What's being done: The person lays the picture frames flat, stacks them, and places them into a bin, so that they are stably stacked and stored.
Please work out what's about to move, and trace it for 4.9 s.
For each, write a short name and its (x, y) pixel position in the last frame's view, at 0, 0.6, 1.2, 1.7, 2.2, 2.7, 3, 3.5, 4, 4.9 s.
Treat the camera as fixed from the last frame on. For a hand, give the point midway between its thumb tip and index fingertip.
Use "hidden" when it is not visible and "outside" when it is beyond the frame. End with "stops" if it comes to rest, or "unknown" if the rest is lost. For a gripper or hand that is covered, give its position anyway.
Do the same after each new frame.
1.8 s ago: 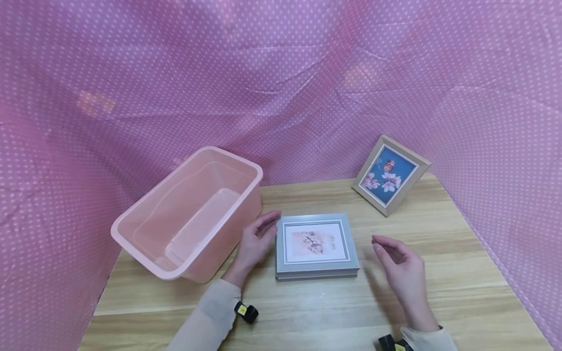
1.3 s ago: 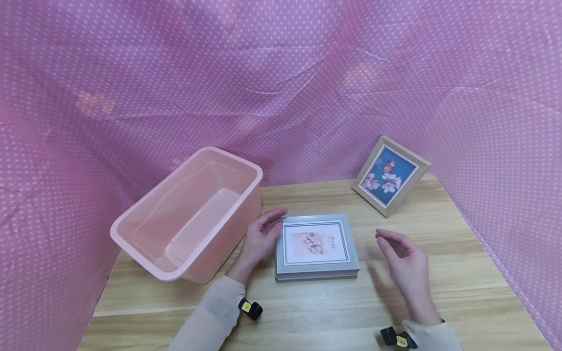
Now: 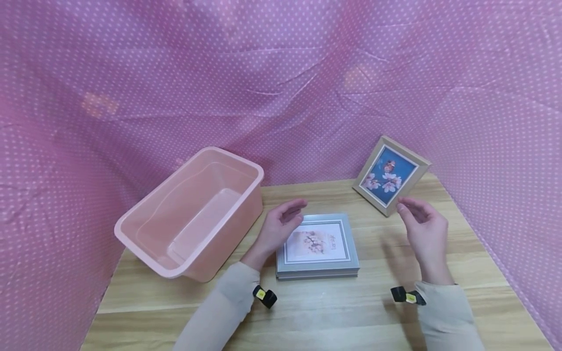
left hand: (298, 208) (314, 209) (321, 205) (326, 202) (329, 199) (335, 198) (333, 198) (337, 196) (338, 194) (339, 190)
right hand: (394, 201) (409, 195) (416, 186) (408, 182) (406, 184) (411, 185) (415, 186) (423, 185) (425, 184) (416, 186)

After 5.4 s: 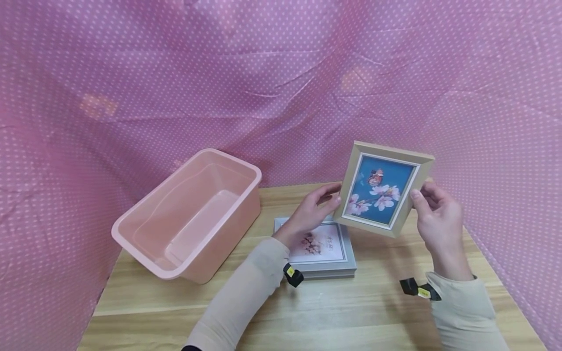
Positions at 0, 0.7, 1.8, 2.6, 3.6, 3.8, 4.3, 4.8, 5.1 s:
wooden picture frame with blue butterfly and blossom print: (382, 189) (378, 192) (377, 189) (369, 191) (358, 195) (356, 197) (351, 198) (345, 201) (341, 201)
left hand: (335, 190) (334, 194) (326, 218) (318, 220) (306, 222) (305, 223) (297, 222) (290, 222) (286, 220)
right hand: (407, 187) (402, 188) (403, 186) (404, 179) (400, 170) (400, 171) (397, 173) (390, 178) (387, 180)

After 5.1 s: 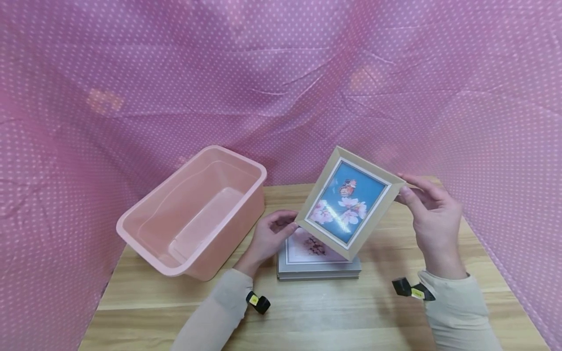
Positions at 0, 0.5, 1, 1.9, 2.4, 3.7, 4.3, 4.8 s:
wooden picture frame with blue butterfly and blossom print: (348, 203) (344, 203) (339, 207) (331, 209) (329, 212) (324, 217) (320, 223) (318, 231)
left hand: (291, 221) (286, 218) (279, 216) (272, 209) (270, 206) (272, 207) (271, 208) (271, 214)
right hand: (396, 183) (393, 188) (387, 197) (379, 212) (375, 219) (367, 235) (360, 247) (356, 255)

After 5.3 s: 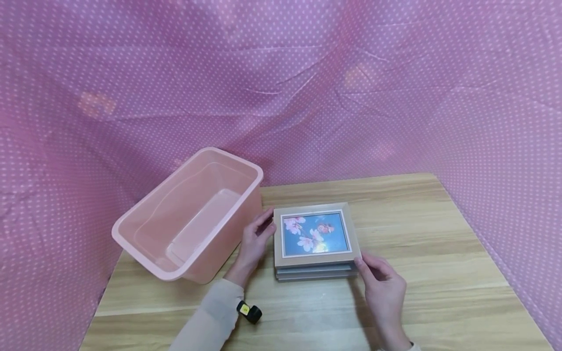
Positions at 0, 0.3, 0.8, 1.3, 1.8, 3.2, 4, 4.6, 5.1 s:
right hand: (352, 256) (352, 257) (351, 259) (355, 256) (358, 230) unknown

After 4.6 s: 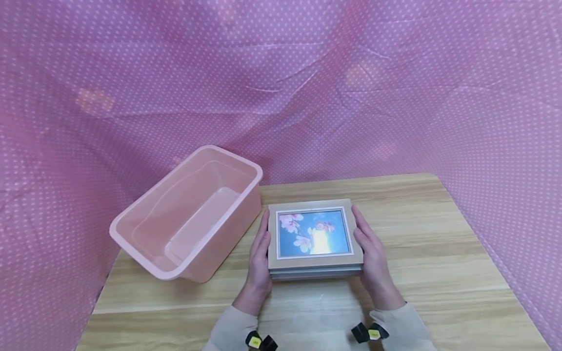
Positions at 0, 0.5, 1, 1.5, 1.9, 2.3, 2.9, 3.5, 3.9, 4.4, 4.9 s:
wooden picture frame with blue butterfly and blossom print: (313, 233) (313, 231) (313, 228) (315, 220) (316, 216) (317, 212) (316, 202) (305, 189) (291, 173) (269, 160) (243, 158)
stack of silver-gray picture frames: (315, 274) (315, 273) (316, 270) (318, 265) (320, 262) (321, 260) (321, 254) (314, 242) (303, 231) (287, 219) (265, 213)
left hand: (260, 220) (265, 221) (264, 219) (263, 212) (263, 212) (263, 206) (259, 197) (243, 186) (227, 175) (201, 164) (173, 164)
right hand: (350, 215) (346, 216) (346, 215) (347, 208) (350, 201) (351, 194) (351, 184) (342, 163) (329, 144) (308, 130) (281, 124)

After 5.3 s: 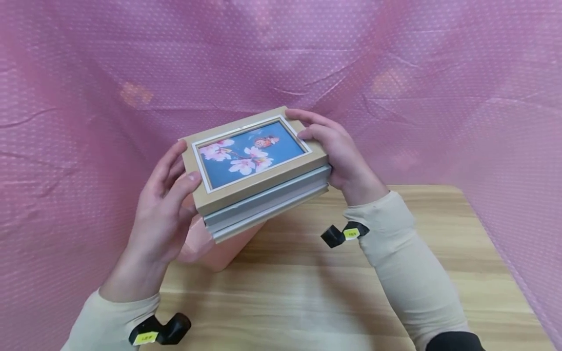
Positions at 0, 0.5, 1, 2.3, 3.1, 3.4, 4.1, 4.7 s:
wooden picture frame with blue butterfly and blossom print: (250, 154) (227, 158) (212, 164) (200, 173) (201, 176) (204, 179) (206, 181) (207, 187)
stack of silver-gray picture frames: (268, 205) (248, 206) (235, 207) (224, 208) (225, 207) (227, 208) stops
left hand: (185, 157) (165, 163) (152, 173) (149, 186) (157, 187) (159, 188) (168, 193) (171, 199)
right hand: (285, 124) (261, 125) (241, 133) (223, 143) (222, 149) (223, 153) (221, 158) (219, 165)

